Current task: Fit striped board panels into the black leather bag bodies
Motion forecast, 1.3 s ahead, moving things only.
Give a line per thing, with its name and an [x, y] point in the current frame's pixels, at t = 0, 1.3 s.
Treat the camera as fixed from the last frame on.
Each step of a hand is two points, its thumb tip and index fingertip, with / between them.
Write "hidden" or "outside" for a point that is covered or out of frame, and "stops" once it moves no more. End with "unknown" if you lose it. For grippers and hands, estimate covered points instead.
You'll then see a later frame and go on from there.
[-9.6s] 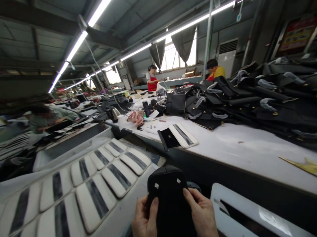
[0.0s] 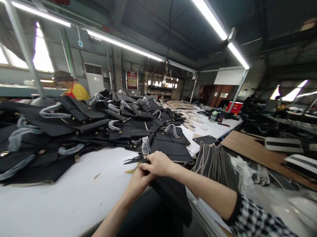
black leather bag body with wrapped handle: [167, 188] [89, 192]
left hand: [156, 170]/[154, 168] [35, 152]/[43, 146]
right hand: [142, 162]/[149, 164] [153, 212]/[126, 176]

